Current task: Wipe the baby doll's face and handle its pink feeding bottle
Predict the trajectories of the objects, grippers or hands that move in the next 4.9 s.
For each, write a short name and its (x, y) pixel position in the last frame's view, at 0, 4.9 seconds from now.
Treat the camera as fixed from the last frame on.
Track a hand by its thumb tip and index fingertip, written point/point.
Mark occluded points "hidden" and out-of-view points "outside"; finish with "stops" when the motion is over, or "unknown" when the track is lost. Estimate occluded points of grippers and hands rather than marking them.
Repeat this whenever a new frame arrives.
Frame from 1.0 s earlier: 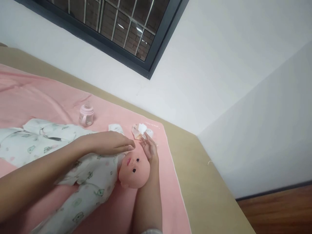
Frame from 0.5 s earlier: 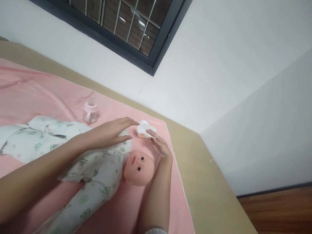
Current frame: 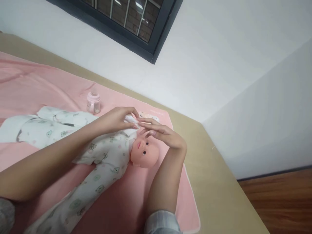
white wipe: (131, 120) (137, 136)
left hand: (138, 126)/(137, 121) (136, 139)/(138, 141)

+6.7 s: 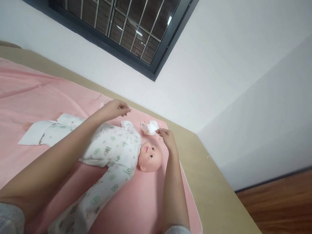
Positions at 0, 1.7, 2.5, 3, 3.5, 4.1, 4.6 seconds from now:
pink feeding bottle: hidden (104, 111) (101, 109) (104, 107) (108, 104) (141, 127) (142, 130)
clear bottle cap: hidden (162, 140) (162, 140) (162, 140) (164, 140) (167, 119) (152, 121)
left hand: (131, 111)/(129, 114) (102, 117)/(106, 102) (102, 114)/(102, 103) unknown
right hand: (159, 128)/(155, 133) (160, 142)/(167, 137) (161, 143)/(165, 137) (161, 143)/(165, 137) (162, 140)/(168, 137) (162, 123)/(174, 110) (147, 128)/(154, 113)

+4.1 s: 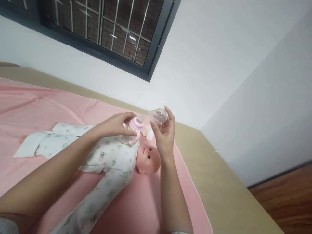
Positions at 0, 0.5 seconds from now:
clear bottle cap: (159, 117) (145, 121)
right hand: (153, 122)/(165, 106) (138, 129)/(146, 112)

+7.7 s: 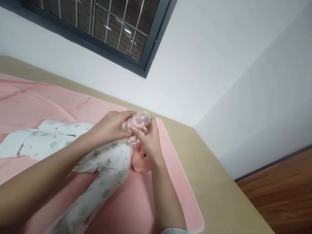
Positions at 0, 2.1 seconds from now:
pink feeding bottle: (134, 124) (88, 111)
clear bottle cap: (142, 119) (89, 98)
left hand: (134, 131)/(139, 119) (103, 111)/(91, 98)
right hand: (132, 128)/(141, 116) (159, 136)/(166, 136)

